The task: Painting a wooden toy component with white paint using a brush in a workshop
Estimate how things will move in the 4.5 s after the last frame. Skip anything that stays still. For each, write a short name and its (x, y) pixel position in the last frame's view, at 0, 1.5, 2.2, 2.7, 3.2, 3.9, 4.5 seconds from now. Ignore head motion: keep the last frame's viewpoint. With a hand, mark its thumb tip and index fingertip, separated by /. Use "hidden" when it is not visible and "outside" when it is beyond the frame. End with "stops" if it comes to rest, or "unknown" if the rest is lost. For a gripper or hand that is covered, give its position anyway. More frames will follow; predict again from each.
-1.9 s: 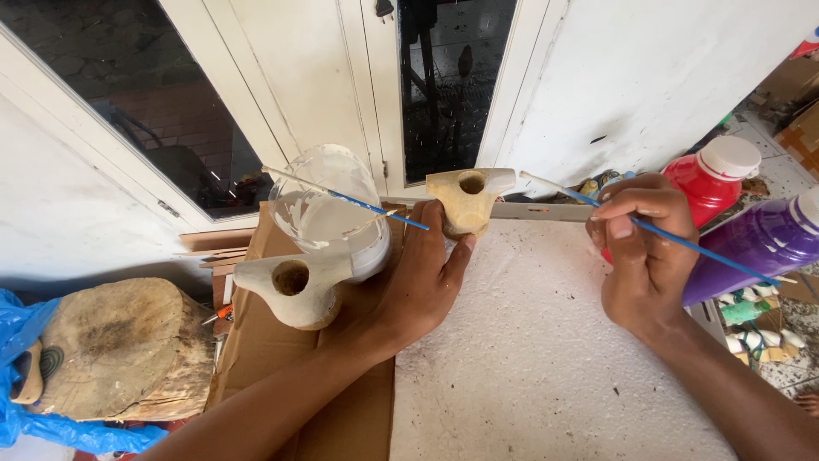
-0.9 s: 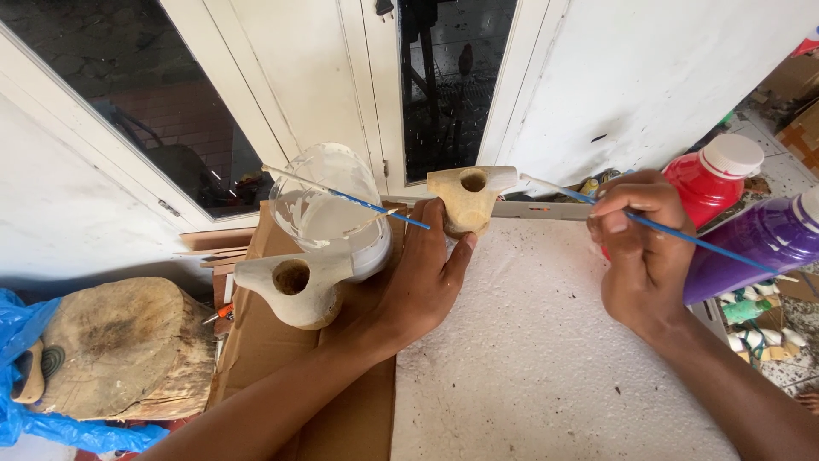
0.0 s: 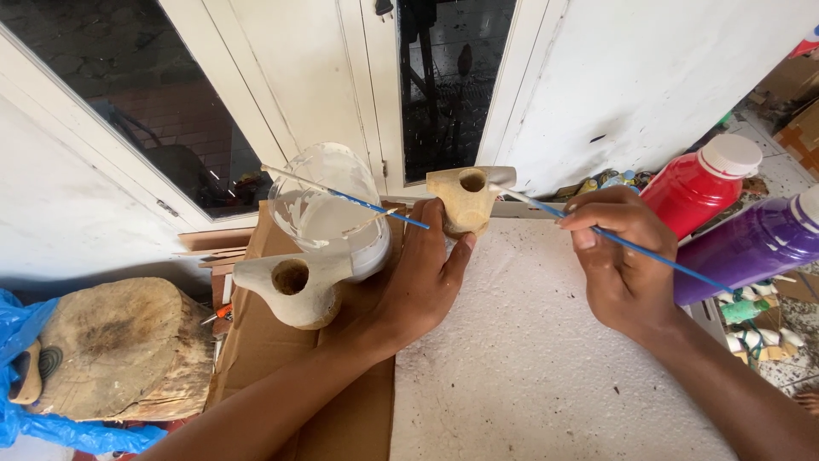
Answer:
thin blue paintbrush: (609, 237) (632, 225) (655, 230) (637, 233) (645, 231) (622, 240) (621, 230)
right hand: (580, 225)/(567, 224) (598, 213)/(585, 214) (620, 212)/(604, 216) (599, 213)/(585, 220) (607, 210)/(594, 215) (589, 226)/(575, 225) (587, 213)/(575, 217)

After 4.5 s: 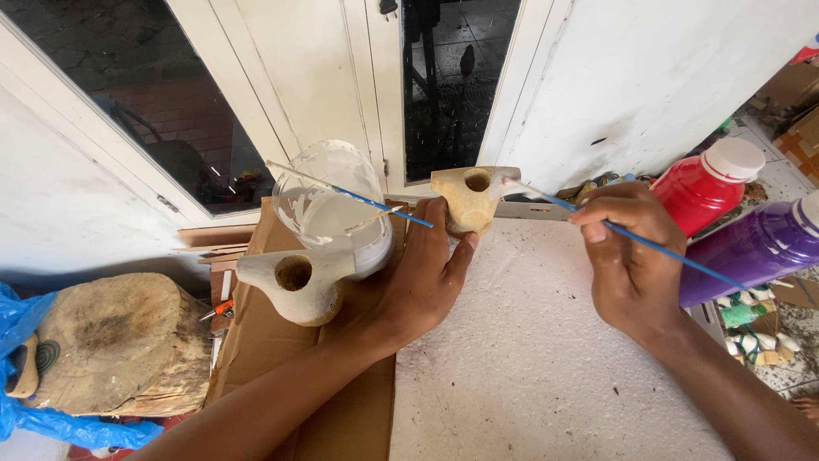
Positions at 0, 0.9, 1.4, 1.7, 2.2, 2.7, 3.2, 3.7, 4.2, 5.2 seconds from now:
thin blue paintbrush: (624, 232) (610, 246) (617, 243) (607, 248) (585, 241) (567, 230) (561, 226) (582, 214) (602, 236) (638, 229)
right hand: (591, 215)/(578, 218) (583, 235)/(570, 234) (593, 232)/(572, 230) (586, 240)/(566, 236) (565, 236)/(549, 228) (556, 230)/(553, 221) (552, 229)/(545, 234) (581, 214)/(564, 203) (595, 228)/(573, 227) (621, 214)/(599, 213)

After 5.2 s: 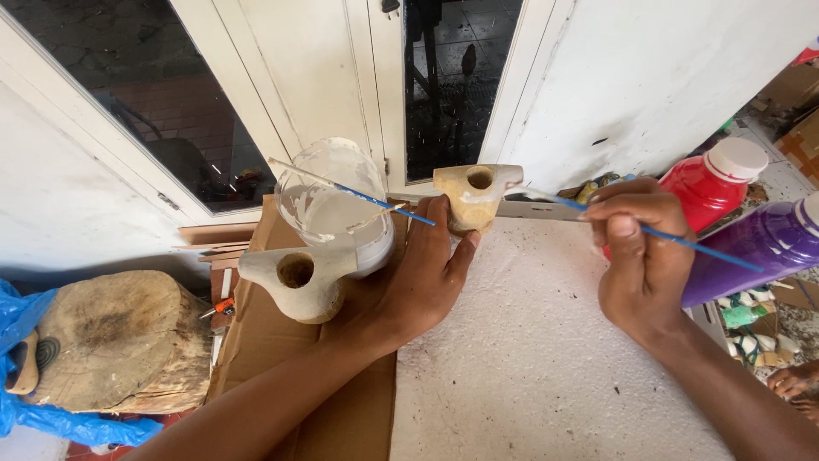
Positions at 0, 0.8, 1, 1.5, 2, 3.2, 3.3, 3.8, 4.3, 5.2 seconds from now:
thin blue paintbrush: (640, 228) (628, 242) (647, 226) (670, 212) (449, 113) (366, 122) (375, 115) (354, 135) (358, 167) (380, 181)
left hand: (473, 234)/(462, 219) (473, 234)/(462, 222) (473, 233)/(462, 220) (473, 234)/(461, 222) (468, 233)/(456, 226) (460, 232)/(453, 220) (461, 231)/(452, 222) (460, 231)/(451, 226) (461, 230)/(458, 207) (463, 232)/(455, 199)
right hand: (623, 214)/(601, 212) (614, 230)/(591, 228) (630, 209)/(604, 213) (675, 207)/(666, 204) (431, 113)/(412, 120) (361, 103)/(366, 129) (373, 92)/(380, 116) (359, 122)/(355, 127) (344, 173)/(342, 170) (388, 181)/(388, 176)

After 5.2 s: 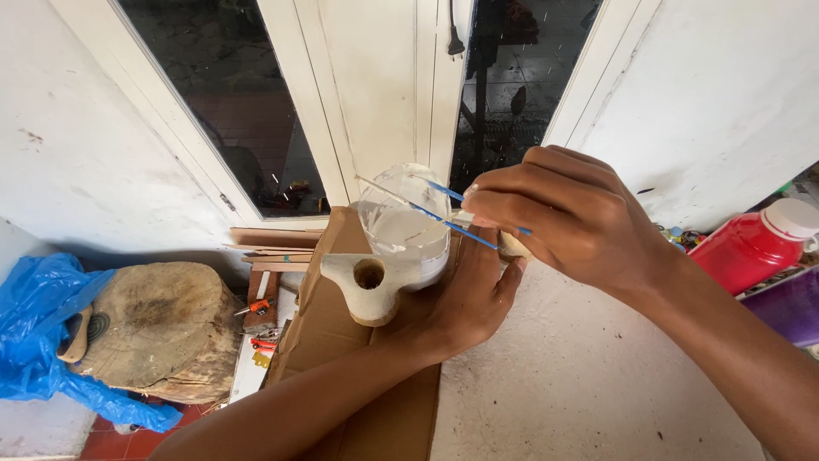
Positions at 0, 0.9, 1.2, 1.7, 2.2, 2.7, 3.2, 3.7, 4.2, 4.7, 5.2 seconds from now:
thin blue paintbrush: (471, 204) (481, 208) (566, 226) (694, 283) (664, 272) (658, 284) (646, 289) (668, 293) (662, 282) (654, 258) (660, 257)
left hand: (521, 259)/(516, 228) (520, 257)/(518, 233) (519, 260)/(509, 252) (526, 259)/(512, 253) (524, 261)/(512, 251) (527, 262)/(515, 243) (528, 262)/(516, 239) (526, 262)/(514, 249) stops
right hand: (477, 204)/(478, 201) (498, 216)/(490, 210) (596, 231)/(582, 242) (690, 271)/(738, 287) (718, 301)/(676, 275) (658, 281)/(675, 278) (648, 291)/(637, 284) (677, 292)/(659, 284) (624, 274)/(641, 269) (610, 247)/(629, 242) (620, 247)/(632, 240)

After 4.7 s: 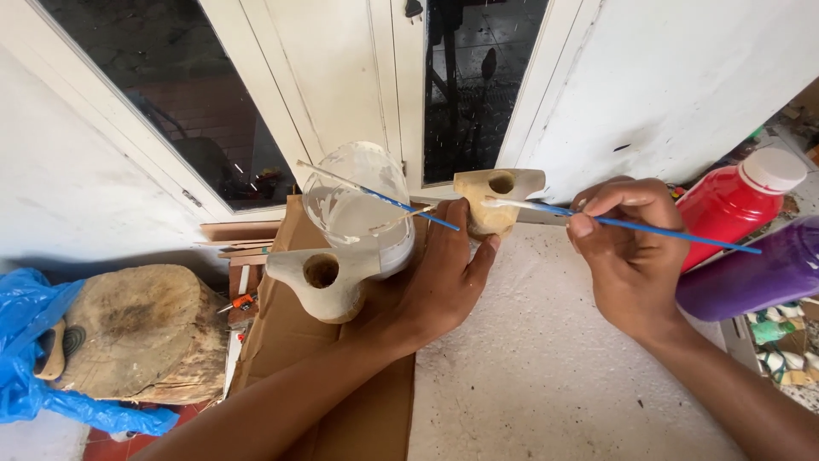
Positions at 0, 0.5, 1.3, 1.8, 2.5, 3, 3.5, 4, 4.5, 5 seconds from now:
thin blue paintbrush: (622, 224) (629, 222) (631, 230) (635, 236) (656, 230) (667, 225) (672, 228) (618, 245) (640, 249) (649, 235)
right hand: (577, 217)/(596, 210) (588, 215)/(600, 206) (587, 221)/(594, 215) (592, 223)/(600, 217) (608, 214)/(621, 207) (621, 206)/(629, 199) (625, 204)/(634, 199) (579, 228)/(580, 224) (595, 231)/(602, 229) (601, 222)/(612, 216)

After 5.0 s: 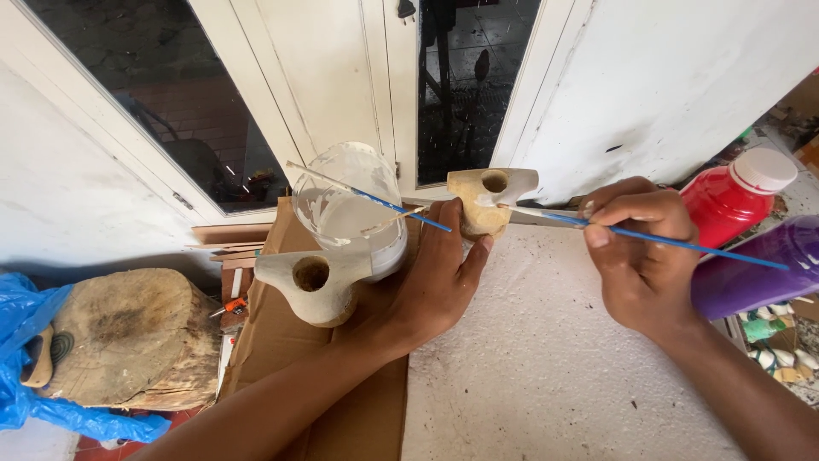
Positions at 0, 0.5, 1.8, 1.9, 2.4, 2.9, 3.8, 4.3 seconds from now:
thin blue paintbrush: (641, 236) (667, 226) (673, 218) (663, 229) (670, 229) (661, 227) (663, 234) (671, 223)
right hand: (593, 223)/(604, 217) (617, 212)/(631, 205) (616, 201)/(648, 201) (611, 212)/(644, 206) (619, 204)/(634, 206) (611, 201)/(616, 205) (604, 216)/(621, 212) (613, 201)/(627, 199)

